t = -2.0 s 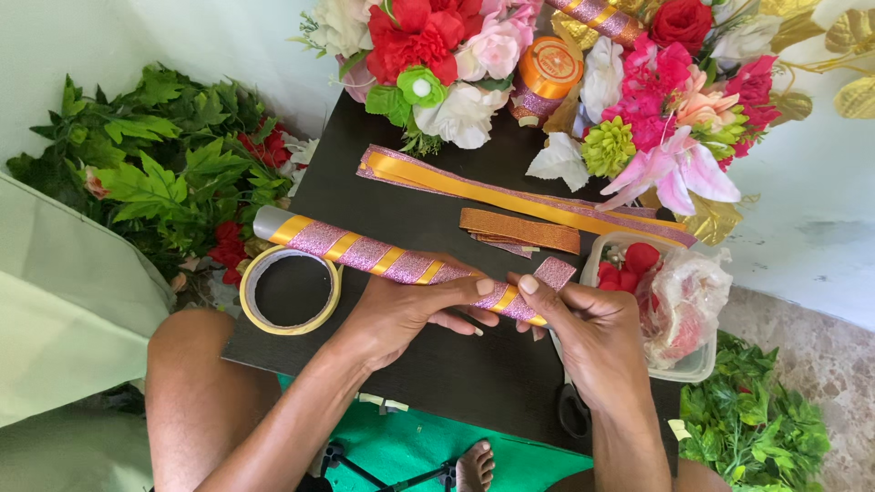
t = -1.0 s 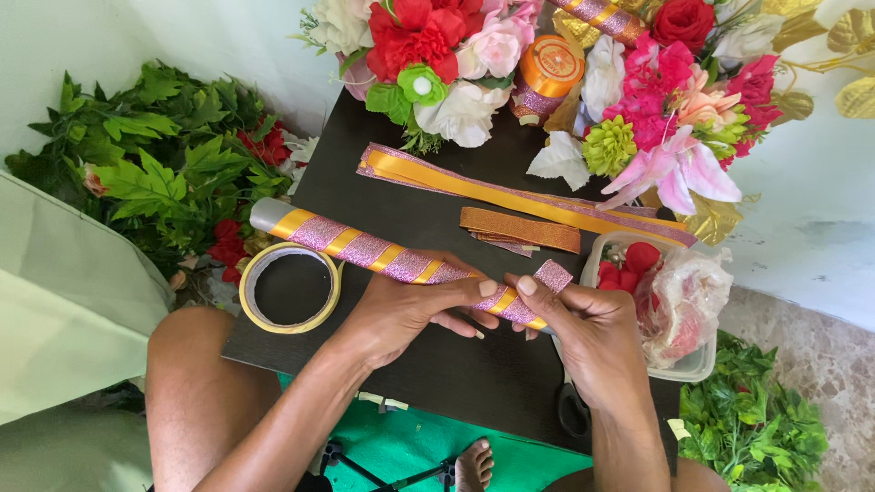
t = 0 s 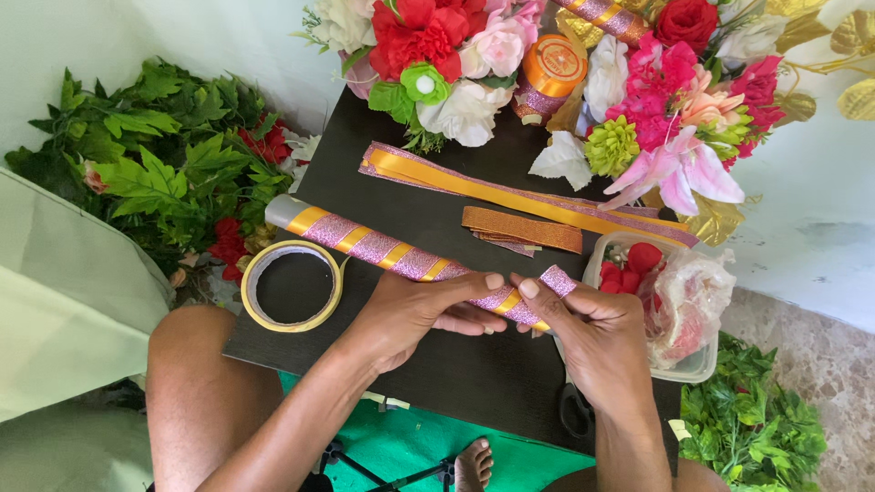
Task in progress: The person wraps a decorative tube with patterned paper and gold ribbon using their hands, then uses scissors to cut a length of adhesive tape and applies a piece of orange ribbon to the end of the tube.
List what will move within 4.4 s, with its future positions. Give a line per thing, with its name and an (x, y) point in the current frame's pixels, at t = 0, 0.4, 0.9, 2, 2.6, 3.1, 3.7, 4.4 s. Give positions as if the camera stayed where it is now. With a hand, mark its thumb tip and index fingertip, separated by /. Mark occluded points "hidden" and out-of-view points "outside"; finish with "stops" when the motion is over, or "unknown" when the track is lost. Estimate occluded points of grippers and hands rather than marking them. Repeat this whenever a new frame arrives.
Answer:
tube wrapped in pink glitter and gold ribbon: (413, 262) (410, 266) (411, 268) (403, 264) (400, 267) (403, 268) (396, 268) (390, 270)
left hand: (500, 282)/(506, 284) (501, 291)/(493, 291) (502, 298)/(504, 289) (513, 305)/(494, 287) (513, 315)/(495, 287) (502, 275)/(501, 285) (502, 288)/(492, 285) (503, 300)/(498, 284)
right hand: (525, 290)/(524, 315) (525, 286)/(508, 303) (523, 291)/(506, 284) (543, 296)/(529, 281) (532, 295)/(532, 289) (533, 293)/(535, 291) (527, 294)/(525, 286) (527, 297)/(529, 293)

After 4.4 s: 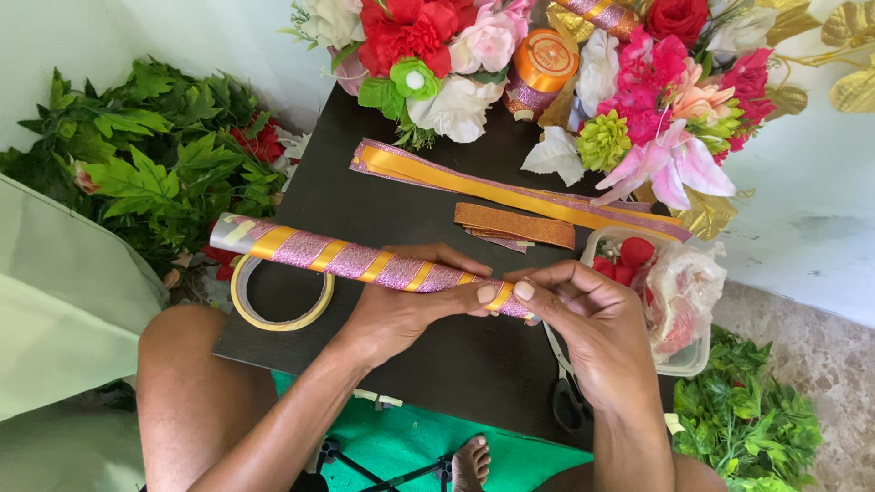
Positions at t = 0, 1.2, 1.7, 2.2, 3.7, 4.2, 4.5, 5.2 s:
tube wrapped in pink glitter and gold ribbon: (380, 267) (377, 287) (365, 328) (363, 330) (307, 305) (315, 308) (323, 318) (350, 315)
small piece of tape: hidden hidden hidden hidden (396, 398) (397, 402) (468, 383) (486, 324)
left hand: (494, 295)/(489, 279) (517, 365)/(507, 265) (486, 356)/(468, 348) (479, 353)/(472, 360) (422, 291)/(367, 319) (424, 305)/(397, 331) (431, 323)/(409, 335) (463, 321)/(399, 334)
right hand: (518, 292)/(520, 288) (512, 331)/(511, 300) (496, 350)/(500, 329) (495, 340)/(496, 330) (408, 406)/(404, 416) (409, 410)/(403, 423) (479, 392)/(489, 393) (493, 327)/(502, 325)

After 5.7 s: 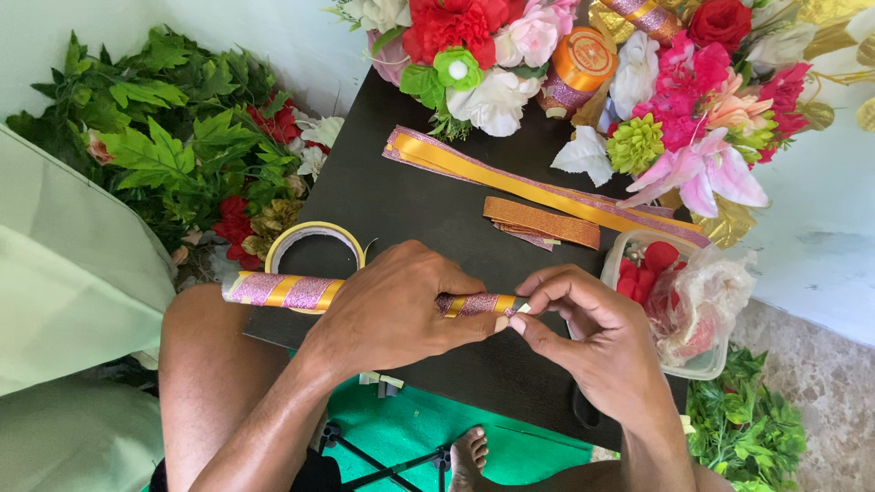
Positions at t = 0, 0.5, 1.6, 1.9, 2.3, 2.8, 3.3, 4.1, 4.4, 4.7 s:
tube wrapped in pink glitter and gold ribbon: (383, 298) (385, 298) (385, 309) (384, 309) (425, 337) (405, 308) (410, 311) (459, 333) stops
strip of orange glitter ribbon: (543, 221) (543, 221) (543, 221) (543, 221) (543, 221) (513, 213) (524, 215) (580, 306) (562, 301) (562, 304)
small piece of tape: (524, 309) (526, 306) (532, 306) (530, 306) (555, 314) hidden hidden hidden hidden hidden
left hand: (491, 313)/(435, 322) (494, 313)/(438, 324) (505, 315)/(462, 336) (509, 311)/(460, 335) (536, 325)/(475, 348) (434, 174)/(472, 208) (448, 184)/(488, 210) (540, 274)/(503, 321) (547, 290)/(513, 334) (557, 294)/(511, 339)
right hand: (518, 325)/(531, 317) (519, 324)/(533, 290) (529, 323)/(510, 301) (522, 328)/(509, 294) (563, 332)/(539, 297) (504, 217)/(516, 193) (524, 201)/(530, 207) (600, 325)/(611, 283) (580, 309)/(581, 283) (576, 309)/(582, 279)

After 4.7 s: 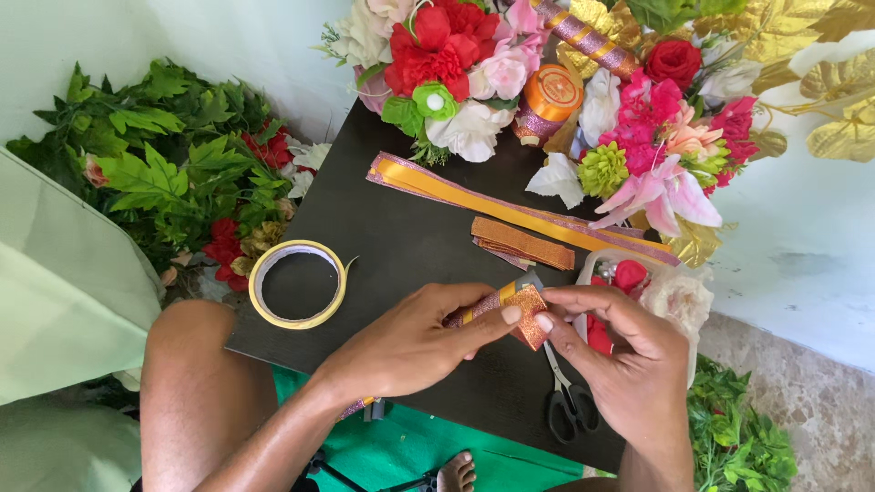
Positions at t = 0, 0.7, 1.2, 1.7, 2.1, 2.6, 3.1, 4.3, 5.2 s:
tube wrapped in pink glitter and gold ribbon: (437, 344) (393, 346) (391, 341) (380, 331) (344, 320) (337, 324) (336, 335) (356, 341) (354, 340)
strip of orange glitter ribbon: (530, 317) (513, 335) (512, 336) (503, 334) (463, 332) (455, 336) (462, 346) (483, 363) (483, 360)
small piece of tape: hidden hidden hidden hidden (378, 394) (378, 392) (395, 438) (490, 360) (491, 348)
left hand: (522, 305)/(481, 349) (511, 321)/(474, 351) (509, 321)/(479, 349) (504, 312)/(463, 337) (457, 308)/(401, 328) (452, 318)/(400, 335) (461, 333)/(404, 355) (495, 363)/(421, 371) (496, 356)/(432, 370)
right hand: (543, 321)/(548, 293) (534, 323)/(538, 304) (532, 324)/(535, 306) (526, 325)/(535, 289) (383, 426)/(380, 416) (388, 400)/(383, 410) (403, 447)/(409, 444) (498, 351)/(502, 356) (494, 351)/(491, 344)

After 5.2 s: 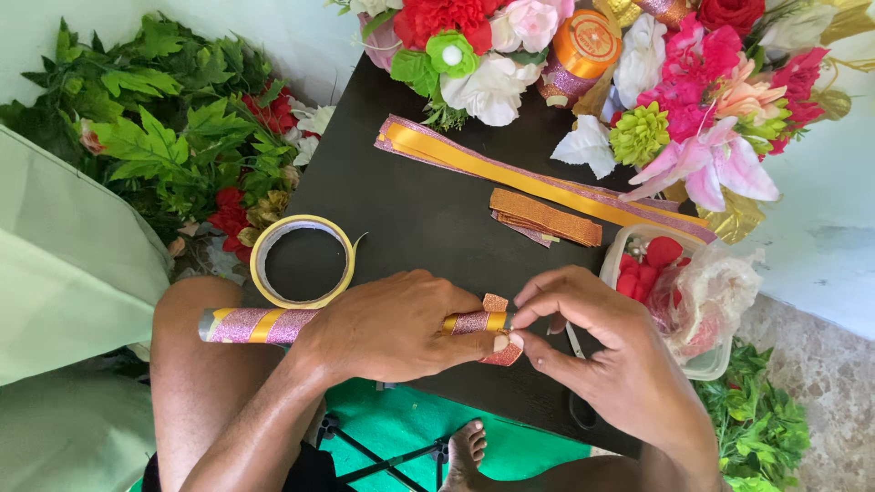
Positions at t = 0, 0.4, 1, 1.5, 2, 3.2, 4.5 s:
tube wrapped in pink glitter and gold ribbon: (362, 325) (360, 325) (370, 327) (369, 327) (371, 325) (464, 160) (446, 172)
roll of yellow adhesive tape: (302, 262) (302, 262) (302, 262) (302, 262) (302, 262) (304, 265) (366, 456)
strip of orange glitter ribbon: (503, 350) (498, 349) (507, 346) (522, 339) (512, 337) (532, 245) (516, 271)
small piece of tape: (511, 335) (511, 325) (518, 324) (524, 331) (519, 311) hidden hidden
left hand: (517, 344)/(446, 357) (512, 345)/(439, 356) (514, 342)/(447, 354) (515, 340)/(484, 346) (514, 332)/(459, 349) (360, 310)/(306, 203) (384, 489)/(387, 408)
right hand: (515, 338)/(512, 331) (512, 348)/(500, 307) (519, 344)/(508, 316) (519, 307)/(509, 327) (515, 328)/(503, 309) (537, 203)/(544, 167) (592, 409)/(608, 398)

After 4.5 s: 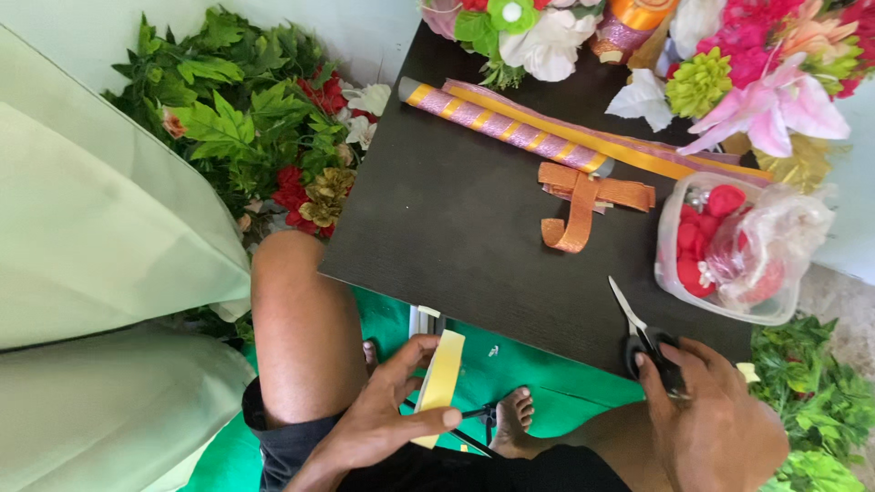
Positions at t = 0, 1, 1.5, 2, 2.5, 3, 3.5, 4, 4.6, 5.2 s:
roll of yellow adhesive tape: (439, 388) (438, 370) (438, 372) (439, 370) (440, 369) (439, 375) (427, 395) (423, 415) (427, 413) (427, 404)
black-handled scissors: (644, 339) (465, 291) (465, 290) (462, 290) (458, 290) (475, 296) (466, 291) (466, 290) (466, 288) (518, 341)
left hand: (459, 414)/(454, 349) (456, 391)/(455, 335) (460, 396)/(461, 337) (458, 391)/(458, 336) (458, 390)/(459, 334) (458, 392)/(457, 335) (447, 390)/(447, 361) (445, 395)/(444, 373) (451, 395)/(452, 387) (450, 340)/(460, 387)
right hand: (651, 357)/(667, 346) (475, 320)/(487, 314) (475, 319)/(489, 314) (468, 322)/(484, 313) (468, 318)/(479, 308) (478, 324)/(504, 316) (460, 316)/(492, 307) (462, 315)/(490, 305) (459, 313)/(495, 307) (508, 377)/(546, 377)

